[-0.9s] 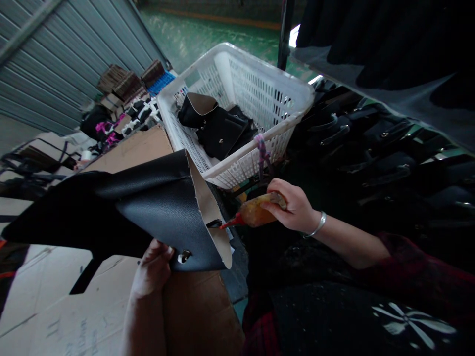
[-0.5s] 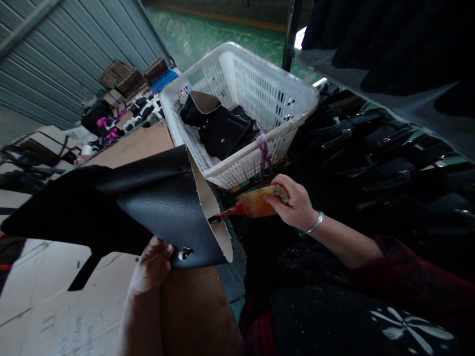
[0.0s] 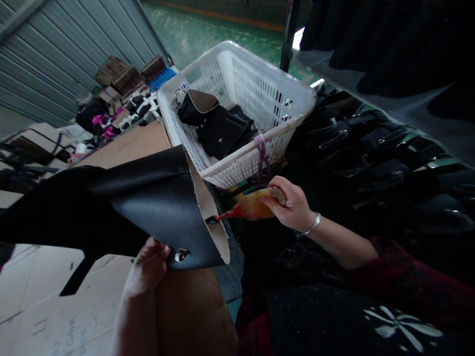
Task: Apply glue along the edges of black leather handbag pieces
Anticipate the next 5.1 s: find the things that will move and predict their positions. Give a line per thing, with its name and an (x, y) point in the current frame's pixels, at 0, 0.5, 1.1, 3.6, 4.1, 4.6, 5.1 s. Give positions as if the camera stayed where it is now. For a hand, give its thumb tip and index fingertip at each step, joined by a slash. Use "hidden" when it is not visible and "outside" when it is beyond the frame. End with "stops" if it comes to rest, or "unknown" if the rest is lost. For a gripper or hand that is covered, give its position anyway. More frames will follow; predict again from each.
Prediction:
black leather handbag piece: (132, 211) (134, 209) (129, 208) (116, 271) (117, 277) (121, 277) (125, 277)
glue bottle with red nozzle: (257, 204) (258, 200) (257, 201) (243, 203) (232, 200) (245, 213) (237, 204)
left hand: (170, 245)/(169, 235) (170, 245)/(170, 234) (171, 248)/(166, 236) (157, 304)/(163, 303) (153, 316)/(153, 313) unknown
right hand: (263, 195)/(270, 195) (264, 192)/(270, 192) (263, 193)/(270, 191) (246, 197)/(254, 194) (232, 195)/(241, 192) (244, 206)/(252, 201) (236, 202)/(244, 196)

